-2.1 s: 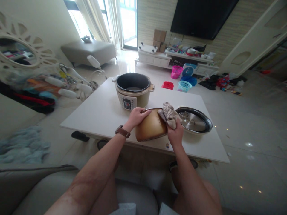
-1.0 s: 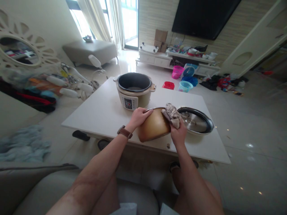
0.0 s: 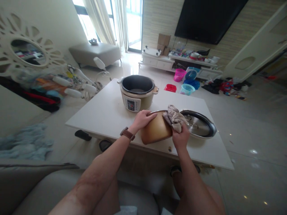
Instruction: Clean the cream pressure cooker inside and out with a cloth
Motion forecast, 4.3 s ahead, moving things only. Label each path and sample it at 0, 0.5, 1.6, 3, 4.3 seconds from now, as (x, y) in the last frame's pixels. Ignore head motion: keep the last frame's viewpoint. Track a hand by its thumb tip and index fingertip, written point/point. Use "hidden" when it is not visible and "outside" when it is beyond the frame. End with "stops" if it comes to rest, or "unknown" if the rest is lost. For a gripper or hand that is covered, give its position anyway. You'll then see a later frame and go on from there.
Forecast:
patterned beige cloth: (175, 118) (179, 120) (176, 120) (164, 121) (174, 119)
right hand: (173, 126)/(174, 119) (176, 125)/(178, 121) (174, 125)/(175, 120) (166, 134)/(162, 123) (172, 125)/(173, 119)

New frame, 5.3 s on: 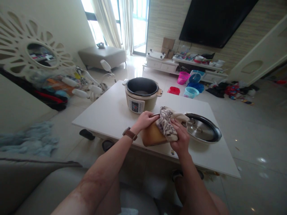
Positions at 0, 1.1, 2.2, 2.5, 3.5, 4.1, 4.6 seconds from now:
golden inner pot: (156, 131) (158, 131) (159, 130) (162, 130) (162, 130) (158, 132) (161, 130)
patterned beige cloth: (169, 123) (177, 120) (177, 120) (183, 124) (181, 121) (173, 122) (181, 122)
right hand: (171, 134)/(168, 124) (175, 128)/(175, 121) (176, 129)/(177, 121) (180, 127)/(181, 124) (179, 129)/(180, 122) (174, 133)/(172, 124) (179, 128)/(180, 124)

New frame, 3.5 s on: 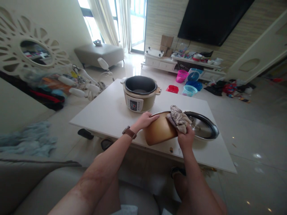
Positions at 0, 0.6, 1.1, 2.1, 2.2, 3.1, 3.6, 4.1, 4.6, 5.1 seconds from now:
patterned beige cloth: (179, 119) (172, 120) (180, 120) (180, 120) (181, 121) (180, 122) (169, 121) (179, 119) (173, 120) (178, 119)
right hand: (177, 127)/(178, 120) (172, 131)/(171, 122) (177, 126)/(179, 122) (177, 125)/(179, 121) (178, 125)/(179, 122) (177, 126)/(178, 122) (170, 133)/(168, 123) (177, 127)/(178, 120) (173, 130)/(172, 122) (176, 128)/(177, 120)

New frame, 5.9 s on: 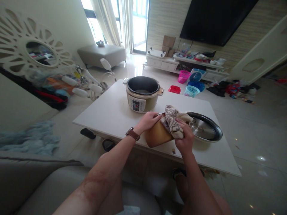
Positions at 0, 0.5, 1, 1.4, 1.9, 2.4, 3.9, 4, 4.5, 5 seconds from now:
golden inner pot: (160, 131) (162, 128) (159, 130) (165, 128) (160, 130) (162, 128) (164, 128) (162, 128) stops
patterned beige cloth: (174, 121) (184, 125) (173, 121) (185, 121) (175, 120) (179, 119) (184, 122) (181, 120) (174, 121) (180, 120)
right hand: (175, 132)/(174, 123) (180, 127)/(182, 125) (174, 132)/(171, 124) (182, 126)/(184, 123) (174, 130)/(173, 122) (178, 128)/(177, 120) (182, 126)/(183, 123) (178, 128)/(179, 122) (175, 133)/(171, 123) (177, 130)/(176, 122)

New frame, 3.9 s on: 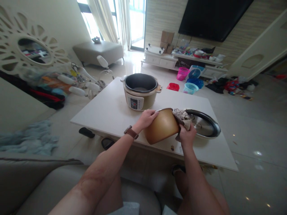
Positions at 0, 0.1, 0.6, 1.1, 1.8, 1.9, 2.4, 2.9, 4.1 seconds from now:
golden inner pot: (162, 125) (161, 126) (159, 128) (160, 128) (161, 126) (159, 125) (154, 124) (155, 125) (154, 123)
patterned beige cloth: (182, 119) (179, 117) (172, 118) (178, 117) (186, 122) (185, 119) (181, 130) (179, 118) (165, 132)
left hand: (159, 112)/(153, 118) (159, 112)/(154, 119) (157, 113)/(153, 121) (160, 112)/(154, 121) (158, 109)/(150, 118) (155, 106)/(149, 117) (152, 105)/(147, 116) (148, 104)/(147, 112) (146, 104)/(145, 113)
right hand: (180, 123)/(181, 120) (177, 125)/(177, 119) (173, 131)/(170, 121) (175, 127)/(174, 119) (185, 122)/(187, 120) (182, 122)/(185, 120) (188, 139)/(185, 131) (176, 126)/(181, 119) (158, 144)/(166, 132)

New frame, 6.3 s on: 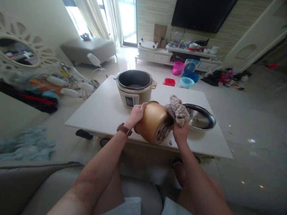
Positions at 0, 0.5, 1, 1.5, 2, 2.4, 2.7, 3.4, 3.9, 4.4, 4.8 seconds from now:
golden inner pot: (153, 122) (150, 119) (154, 118) (155, 116) (160, 119) (159, 119) (159, 118) (159, 118) (159, 120) (155, 121) (156, 121)
patterned beige cloth: (178, 110) (166, 127) (196, 120) (198, 119) (201, 119) (199, 119) (197, 120) (168, 116) (160, 111) (159, 131) (156, 130)
left hand: (145, 103)/(144, 113) (138, 101)/(140, 110) (145, 103)/(146, 113) (159, 114)/(153, 119) (168, 134)/(160, 136) (163, 136)/(158, 137) (154, 119)/(150, 123) (166, 118)/(167, 116) (155, 119)/(156, 116) (152, 132)/(158, 130) (151, 134)/(156, 130)
right hand: (173, 120)/(176, 113) (162, 135)/(168, 130) (201, 123)/(206, 121) (203, 121)/(207, 120) (206, 121)/(209, 119) (203, 120)/(206, 118) (202, 120)/(205, 118) (176, 114)/(176, 112) (169, 121)/(171, 119) (171, 124)/(170, 116) (172, 123)/(172, 113)

